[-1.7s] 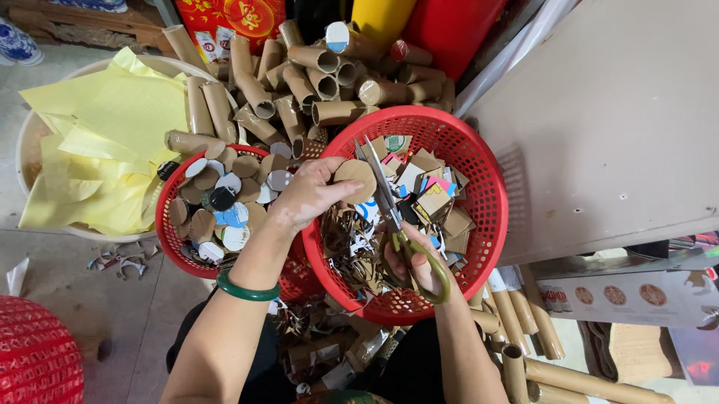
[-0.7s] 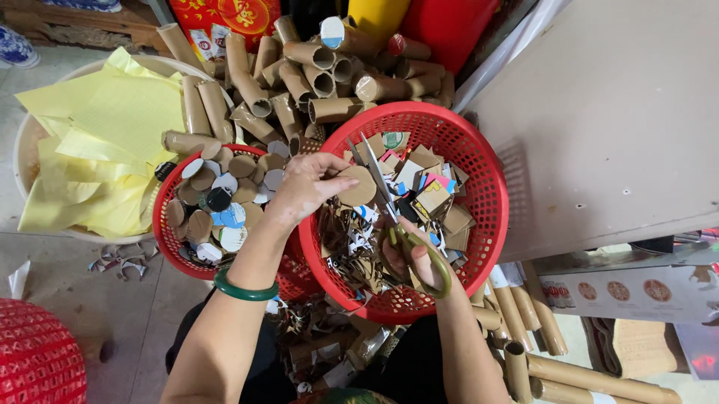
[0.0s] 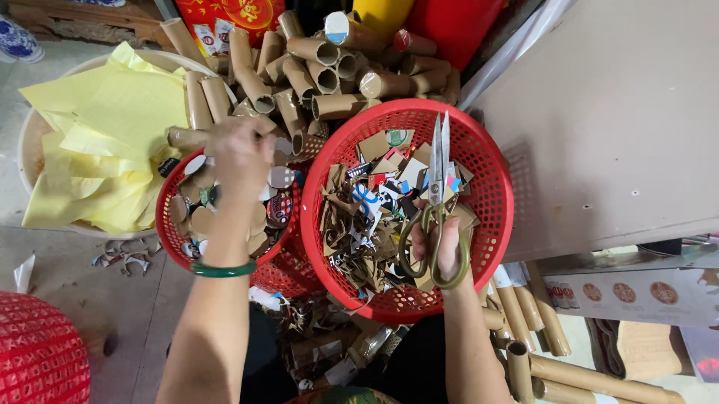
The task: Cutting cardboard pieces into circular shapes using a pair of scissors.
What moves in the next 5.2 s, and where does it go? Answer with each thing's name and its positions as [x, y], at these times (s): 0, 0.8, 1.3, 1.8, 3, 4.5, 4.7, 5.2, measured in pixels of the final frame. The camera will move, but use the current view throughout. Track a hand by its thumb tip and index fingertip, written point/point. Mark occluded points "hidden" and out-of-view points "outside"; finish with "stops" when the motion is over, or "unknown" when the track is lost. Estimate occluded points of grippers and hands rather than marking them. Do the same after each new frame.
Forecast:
scissors with olive-gold handles: [436, 206] [438, 212] [409, 220] [402, 216] [384, 218] [386, 218] [389, 217] [394, 218]
brown cardboard piece with blue-and-white back: hidden [382, 167] [374, 173] [371, 173] [354, 190] [346, 182] [356, 178] [365, 177]
left hand: [272, 136]/[262, 127] [361, 146]/[391, 154] [379, 183]/[383, 164] [377, 181]/[378, 160] [354, 192]/[350, 168] [343, 176]/[338, 159] [350, 170]/[352, 159] [360, 174]/[358, 170]
right hand: [460, 214]/[416, 205] [448, 222]/[419, 210] [419, 255]/[398, 204] [412, 252]/[384, 213] [411, 259]/[368, 220] [416, 245]/[369, 216] [416, 249]/[372, 209] [402, 252]/[381, 218]

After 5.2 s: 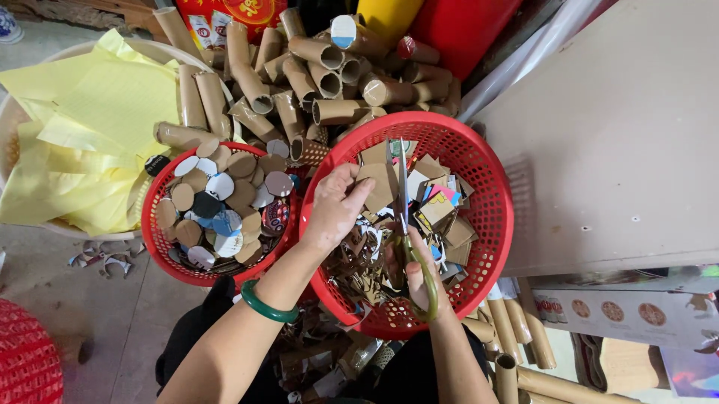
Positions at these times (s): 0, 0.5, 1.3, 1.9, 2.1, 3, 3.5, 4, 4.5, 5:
scissors with olive-gold handles: [406, 230] [411, 229] [409, 233] [411, 231] [414, 232] [414, 233] [417, 236] [424, 238] [430, 236] [458, 231]
brown cardboard piece with blue-and-white back: [376, 185] [379, 196] [375, 172] [383, 178] [381, 177] [378, 195] [376, 193] [393, 189] [285, 152] [237, 237]
left hand: [372, 182]/[370, 177] [376, 194]/[370, 183] [370, 176]/[373, 166] [383, 185]/[380, 180] [381, 183]/[380, 176] [378, 194]/[383, 178] [377, 191]/[380, 178] [380, 196]/[374, 179] [266, 156]/[262, 144] [351, 205]/[348, 193]
right hand: [415, 268]/[390, 227] [431, 271]/[390, 225] [423, 270]/[396, 219] [420, 270]/[394, 227] [426, 272]/[395, 233] [441, 275]/[392, 230] [444, 275]/[405, 237] [458, 270]/[409, 240] [461, 262]/[413, 231] [489, 257]/[438, 225]

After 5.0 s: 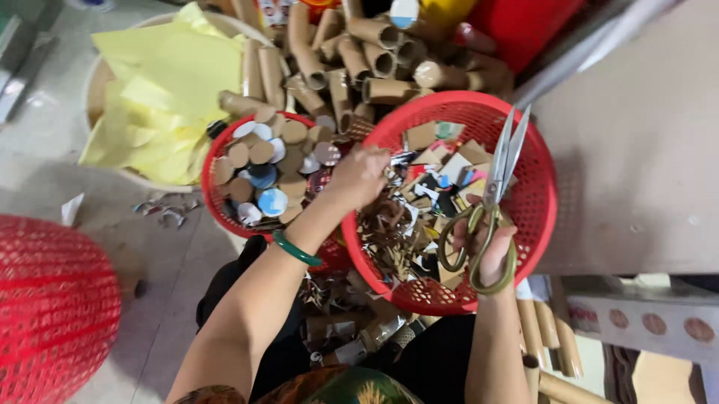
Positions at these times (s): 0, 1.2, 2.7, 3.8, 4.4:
scissors with olive-gold handles: [491, 204] [521, 210] [516, 214] [469, 208] [483, 209]
creased brown cardboard piece: hidden hidden [438, 146] [450, 156] [454, 166]
left hand: [385, 174]/[384, 162] [432, 189]/[427, 181] [423, 142]/[424, 139] [448, 165]/[451, 154] [451, 173]/[452, 163]
right hand: [521, 228]/[471, 200] [541, 233]/[500, 202] [514, 223]/[497, 210] [467, 240]/[455, 199] [490, 250]/[467, 197]

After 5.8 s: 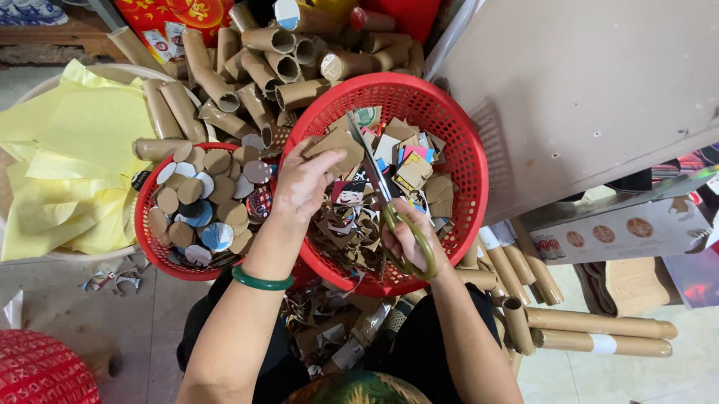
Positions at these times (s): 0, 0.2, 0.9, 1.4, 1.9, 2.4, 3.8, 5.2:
creased brown cardboard piece: [337, 150] [336, 146] [352, 146] [352, 147] [351, 151] [348, 163] [350, 174] [325, 162]
left hand: [338, 152]/[332, 134] [341, 152]/[338, 129] [353, 156]/[354, 144] [356, 156]/[354, 146] [355, 157]/[356, 145] [355, 169]/[357, 155] [353, 175]/[343, 157] [324, 159]/[327, 150]
right hand: [396, 222]/[374, 212] [412, 223]/[378, 193] [395, 247]/[381, 184] [389, 245]/[379, 185] [406, 238]/[378, 196] [412, 241]/[377, 205] [422, 244]/[372, 205] [404, 197]/[383, 207]

